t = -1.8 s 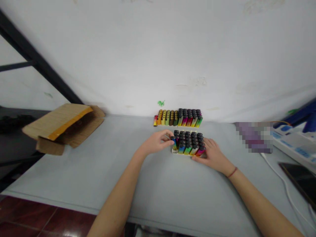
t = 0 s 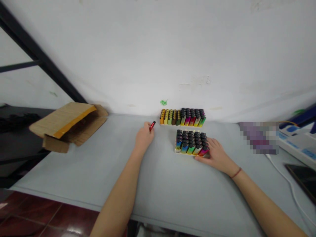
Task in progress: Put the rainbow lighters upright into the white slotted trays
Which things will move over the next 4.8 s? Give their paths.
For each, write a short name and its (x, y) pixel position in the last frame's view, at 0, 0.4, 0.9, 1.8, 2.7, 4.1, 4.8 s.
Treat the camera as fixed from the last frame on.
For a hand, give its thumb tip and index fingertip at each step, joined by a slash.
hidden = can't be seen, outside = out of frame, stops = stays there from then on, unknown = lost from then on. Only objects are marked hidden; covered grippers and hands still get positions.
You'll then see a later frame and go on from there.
white slotted tray of rainbow lighters: (192, 144) (192, 144) (192, 144) (192, 144) (192, 144) (192, 144) (204, 143)
red and gold lighter: (152, 126) (161, 125) (164, 132) (162, 132) (168, 130) (179, 145) hidden
left hand: (152, 129)/(152, 126) (165, 124)/(164, 126) (163, 122)/(166, 133) (160, 125)/(162, 133) (173, 132)/(171, 131) (180, 150)/(174, 143) (174, 139)/(170, 141)
right hand: (195, 157)/(197, 140) (194, 157)/(197, 140) (194, 157)/(197, 140) (194, 157)/(197, 141) (194, 157)/(197, 140) (195, 157)/(197, 141) (207, 154)/(208, 140)

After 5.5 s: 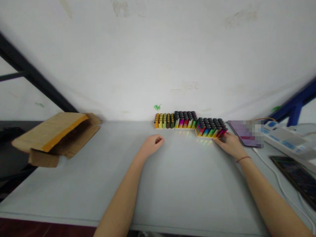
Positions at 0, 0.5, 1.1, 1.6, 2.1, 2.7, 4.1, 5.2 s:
white slotted tray of rainbow lighters: (211, 128) (209, 125) (207, 120) stops
left hand: (164, 141)/(163, 143) (164, 141)/(164, 144) (163, 140)/(163, 142) (174, 145)/(174, 138) (178, 149)/(176, 139) stops
right hand: (214, 138)/(217, 138) (212, 133)/(217, 134) (210, 129)/(215, 129) (185, 143)/(184, 137) (177, 153)/(177, 152) (183, 147)/(179, 142) (183, 147)/(179, 143) (213, 135)/(211, 131)

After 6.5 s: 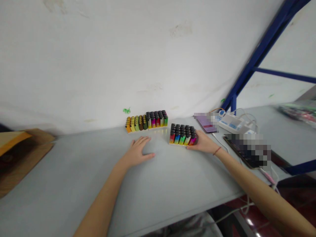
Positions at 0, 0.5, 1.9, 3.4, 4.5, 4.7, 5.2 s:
white slotted tray of rainbow lighters: (183, 136) (158, 157) (155, 160) stops
bunch of rainbow lighters: hidden hidden (138, 161) (121, 151) (116, 148) (113, 145) (116, 144)
left hand: (154, 154)/(151, 139) (155, 169)/(150, 148) (148, 168)/(145, 149) (120, 145)/(116, 149) (117, 148)/(116, 139) (118, 147)/(114, 140) (126, 153)/(122, 138)
right hand: (187, 147)/(187, 134) (169, 172)/(164, 148) (145, 166)/(140, 155) (124, 149)/(124, 146) (117, 160)/(119, 147) (117, 150)/(119, 143) (125, 147)/(122, 142)

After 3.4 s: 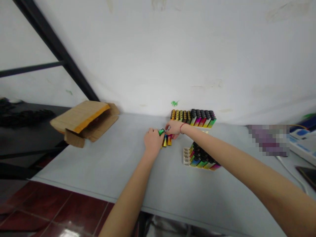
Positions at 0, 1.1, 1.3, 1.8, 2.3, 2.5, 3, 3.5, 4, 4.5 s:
bunch of rainbow lighters: (165, 137) (161, 133) (159, 130) (161, 130) (161, 121) stops
left hand: (163, 132)/(158, 134) (160, 133)/(159, 125) (161, 132)/(157, 125) (166, 140)/(164, 126) (166, 127)/(166, 120) (167, 124)/(168, 119) (165, 125)/(167, 119) (195, 170)/(196, 142) (197, 163)/(197, 143) (198, 159)/(196, 145)
right hand: (166, 136)/(164, 133) (159, 144)/(161, 132) (160, 135)/(161, 129) (166, 135)/(163, 129) (193, 135)/(191, 132) (210, 143)/(206, 141) (204, 163)/(198, 144) (197, 163)/(190, 144) (198, 159)/(191, 141) (202, 162)/(204, 152)

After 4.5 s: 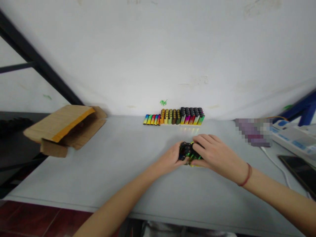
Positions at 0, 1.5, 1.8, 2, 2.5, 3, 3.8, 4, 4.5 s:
bunch of rainbow lighters: (185, 151) (166, 135) (146, 130) (147, 129) (146, 132) (145, 132) (147, 134) stops
rainbow lighter: hidden (180, 131) (158, 139) (157, 138) (156, 135) (158, 131) (158, 134) (158, 133) (160, 132)
left hand: (188, 158)/(186, 144) (167, 135)/(162, 125) (148, 132)/(145, 124) (151, 131)/(146, 124) (145, 133)/(143, 126) (146, 134)/(144, 128) (146, 140)/(147, 132) (149, 141)/(150, 131) (157, 139)/(157, 131)
right hand: (191, 161)/(193, 151) (185, 130)/(183, 130) (160, 133)/(161, 137) (160, 134)/(160, 137) (151, 142)/(152, 134) (150, 146)/(149, 135) (158, 140)/(155, 135) (156, 139)/(155, 135) (170, 131)/(169, 129)

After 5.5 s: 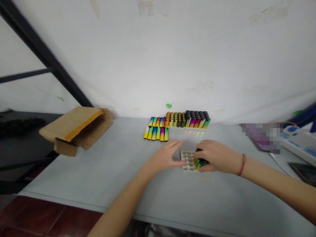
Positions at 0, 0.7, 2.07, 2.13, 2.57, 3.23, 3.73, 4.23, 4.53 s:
bunch of rainbow lighters: hidden (197, 163) (194, 159) (193, 159) (178, 144) (144, 128) (140, 129) (147, 120) (148, 120)
few green-gold rainbow lighters: hidden hidden hidden hidden (186, 135) (157, 124) (161, 133) (163, 122) (162, 123)
left hand: (185, 162)/(183, 142) (205, 173)/(203, 157) (203, 167)/(202, 157) (203, 166)/(202, 155) (188, 144)/(185, 136) (149, 124)/(150, 133) (144, 128)/(141, 132) (150, 120)/(146, 121) (147, 119)/(147, 121)
right hand: (199, 170)/(196, 162) (202, 168)/(198, 162) (201, 154)/(198, 158) (201, 152)/(197, 156) (187, 139)/(180, 136) (158, 121)/(159, 120) (159, 129)/(159, 128) (154, 119)/(155, 118) (158, 118)/(158, 114)

